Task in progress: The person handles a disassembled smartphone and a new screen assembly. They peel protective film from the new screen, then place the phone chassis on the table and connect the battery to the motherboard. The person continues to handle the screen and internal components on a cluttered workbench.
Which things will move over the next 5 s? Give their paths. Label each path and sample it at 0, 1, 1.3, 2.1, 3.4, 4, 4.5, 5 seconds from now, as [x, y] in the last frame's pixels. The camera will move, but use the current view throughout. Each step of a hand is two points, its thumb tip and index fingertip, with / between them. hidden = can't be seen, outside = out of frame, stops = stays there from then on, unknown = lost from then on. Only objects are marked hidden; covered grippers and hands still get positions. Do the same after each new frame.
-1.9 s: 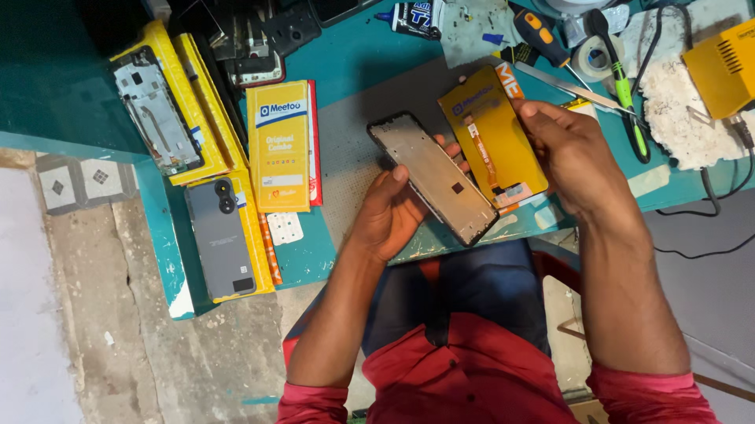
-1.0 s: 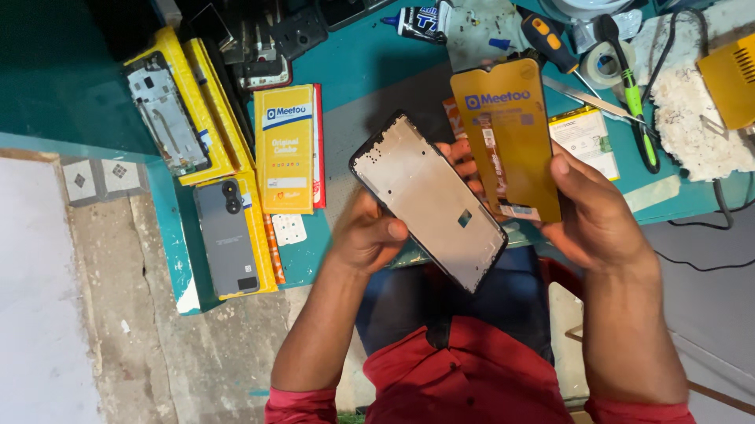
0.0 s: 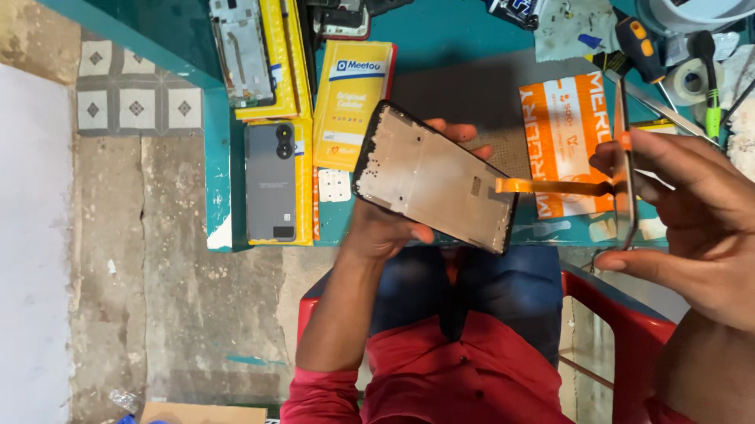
black-edged phone chassis frame: [434, 177] [428, 185] [431, 185] [448, 196] [438, 173] [448, 152] [461, 152] [459, 151]
Meetoo replacement screen assembly: [624, 163] [558, 185] [545, 185] [571, 177] [468, 149] [448, 135] [465, 135] [459, 137]
left hand: [431, 242]/[437, 125] [423, 251]/[429, 139] [428, 252]/[431, 140] [453, 264]/[446, 153] [428, 188]/[432, 146] [412, 150]/[437, 111] [423, 153]/[442, 120] [422, 154]/[441, 121]
right hand: [598, 258]/[630, 135] [557, 265]/[567, 154] [548, 262]/[558, 153] [565, 271]/[553, 162] [473, 217]/[512, 104] [440, 190]/[472, 72] [451, 200]/[475, 88] [440, 206]/[462, 94]

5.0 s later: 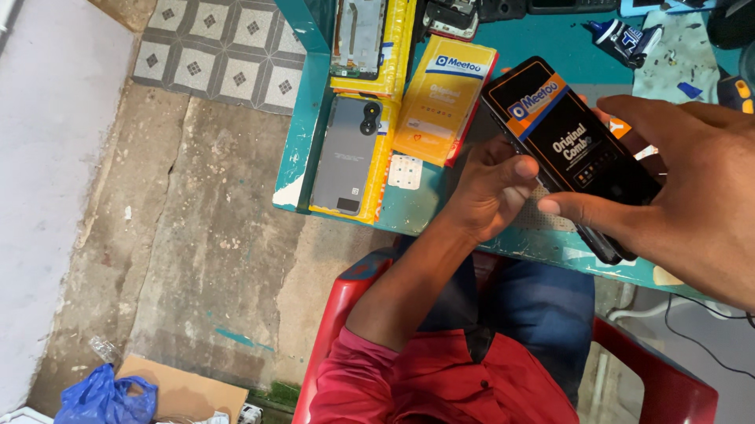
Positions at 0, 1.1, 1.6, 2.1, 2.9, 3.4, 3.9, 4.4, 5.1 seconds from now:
black-edged phone chassis frame: [560, 170] [559, 169] [556, 166] hidden hidden hidden hidden hidden [542, 226]
Meetoo replacement screen assembly: [574, 153] [570, 156] [560, 153] [546, 144] [534, 128] [528, 128] [522, 126] [519, 161] [545, 234]
left hand: [527, 163]/[544, 140] [523, 164]/[547, 142] [521, 166]/[548, 131] [508, 161]/[546, 113] [480, 133]/[532, 110] [468, 131]/[522, 113] [458, 134]/[513, 111] [473, 181]/[537, 112] [498, 276]/[571, 197]
right hand: [549, 209]/[597, 113] [552, 216]/[602, 123] [548, 217]/[600, 108] [537, 205]/[600, 87] [535, 188]/[608, 53] [512, 188]/[606, 37] [516, 185]/[608, 33] [493, 225]/[605, 89] [509, 290]/[650, 223]

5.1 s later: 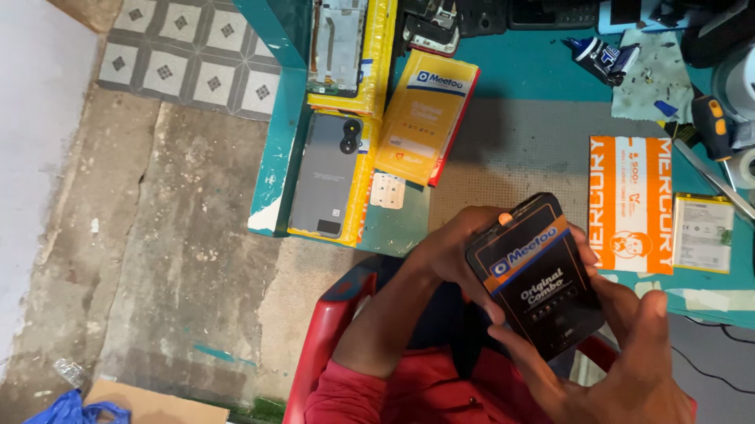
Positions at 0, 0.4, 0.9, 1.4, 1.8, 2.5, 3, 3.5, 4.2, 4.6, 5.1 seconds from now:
Meetoo replacement screen assembly: [539, 283] [540, 281] [497, 236] [504, 212] [511, 206] [522, 193] [557, 192] [559, 193] [559, 199] [543, 210] [517, 260]
left hand: [491, 324]/[564, 240] [495, 325]/[567, 245] [439, 254]/[532, 186] [450, 219]/[533, 168] [456, 208]/[538, 163] [466, 194]/[545, 150] [487, 186]/[561, 144] [491, 191]/[565, 145] [502, 209]/[564, 150] [486, 226]/[561, 156] [464, 274]/[569, 229]
right hand: [502, 337]/[653, 294] [496, 324]/[663, 285] [604, 328]/[611, 275] [615, 315]/[590, 294] [616, 302]/[590, 302] [652, 299]/[634, 280] [599, 299]/[631, 310] [620, 298]/[625, 299] [578, 327]/[594, 317] [563, 346]/[572, 334] [599, 335]/[581, 324]

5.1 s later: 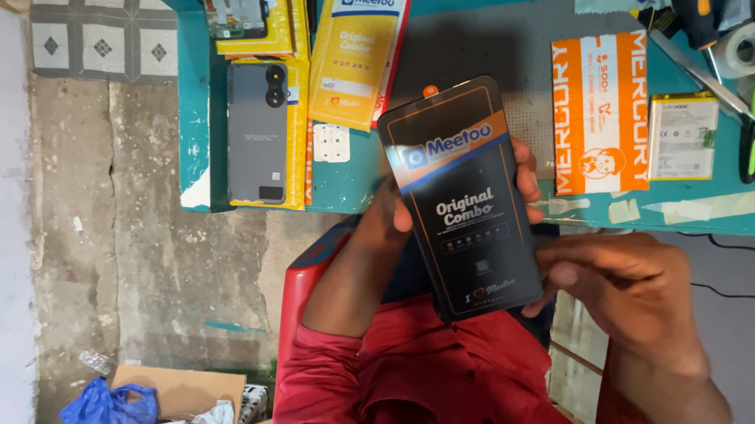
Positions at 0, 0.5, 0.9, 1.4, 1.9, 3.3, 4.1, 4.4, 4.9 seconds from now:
black-edged phone chassis frame: hidden hidden hidden [502, 259] [504, 267] [503, 269] [493, 265] [489, 265] [502, 237]
Meetoo replacement screen assembly: [462, 200] [470, 218] [481, 241] [500, 267] [502, 274] [502, 278] [493, 268] [489, 267] [504, 239]
left hand: [398, 228]/[516, 155] [412, 243]/[527, 175] [427, 260]/[522, 203] [435, 296]/[526, 261] [440, 297]/[524, 268] [449, 292]/[509, 283] [464, 290]/[513, 273] [471, 287]/[518, 263] [486, 252]/[528, 230]
right hand: [557, 268]/[538, 258] [539, 284]/[538, 273] [530, 292]/[523, 275] [574, 224]/[552, 204] [576, 251]/[558, 230] [537, 252]/[519, 214] [552, 242]/[529, 212] [551, 235]/[533, 203] [559, 194]/[526, 170]

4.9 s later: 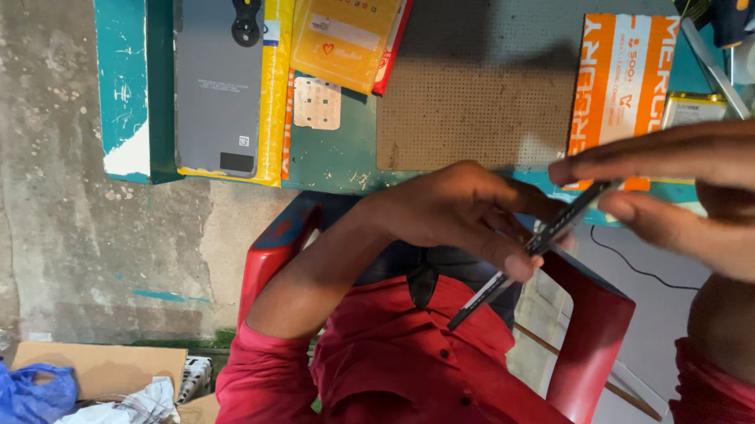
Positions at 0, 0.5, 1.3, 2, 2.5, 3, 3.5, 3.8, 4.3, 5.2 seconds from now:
black-edged phone chassis frame: [533, 249] [618, 109] [633, 67] [613, 101] hidden hidden hidden hidden hidden hidden
Meetoo replacement screen assembly: [536, 251] [627, 110] [642, 60] [620, 87] [606, 132] [581, 131] [570, 145] [554, 143] [484, 194] [509, 185]
left hand: [522, 270]/[561, 241] [645, 112]/[609, 76] [618, 27]/[621, 26] [587, 98]/[597, 43] [569, 171]/[586, 47] [518, 194]/[572, 16] [518, 229]/[592, 13] [508, 235]/[591, 17] [431, 246]/[550, 131] [465, 182]/[482, 168]
right hand: [607, 207]/[572, 173] [752, 157]/[742, 69] [649, 161]/[729, 153] [613, 114]/[599, 112] [621, 160]/[618, 124] [624, 239]/[696, 243] [597, 274]/[640, 287] [579, 287]/[611, 281] [566, 262]/[558, 249] [529, 248]/[530, 230]

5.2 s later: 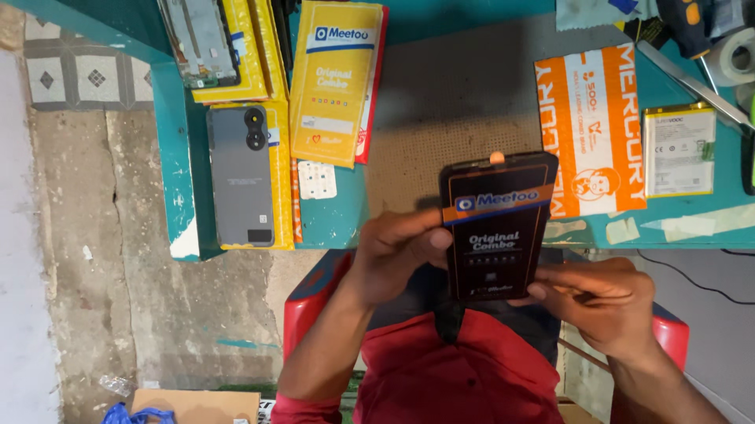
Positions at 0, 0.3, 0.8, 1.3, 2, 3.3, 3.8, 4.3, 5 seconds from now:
black-edged phone chassis frame: hidden hidden [519, 252] [524, 263] [526, 272] [503, 266] stops
Meetoo replacement screen assembly: [497, 230] [497, 252] [516, 258] [521, 269] [524, 278] [503, 271] [497, 267] stops
left hand: [440, 237]/[463, 219] [449, 248]/[468, 221] [463, 270]/[472, 252] [469, 279]/[486, 253] [475, 285]/[487, 255] [474, 281]/[493, 261] [473, 273]/[491, 249] [472, 264]/[483, 251] [455, 275]/[467, 250]
right hand: [536, 287]/[533, 268] [584, 248]/[580, 228] [585, 233]/[588, 213] [589, 258]/[592, 228] [600, 278]/[593, 244] [539, 243]/[516, 218] [530, 230]/[514, 216] [513, 220]/[510, 204] [575, 234]/[545, 221]

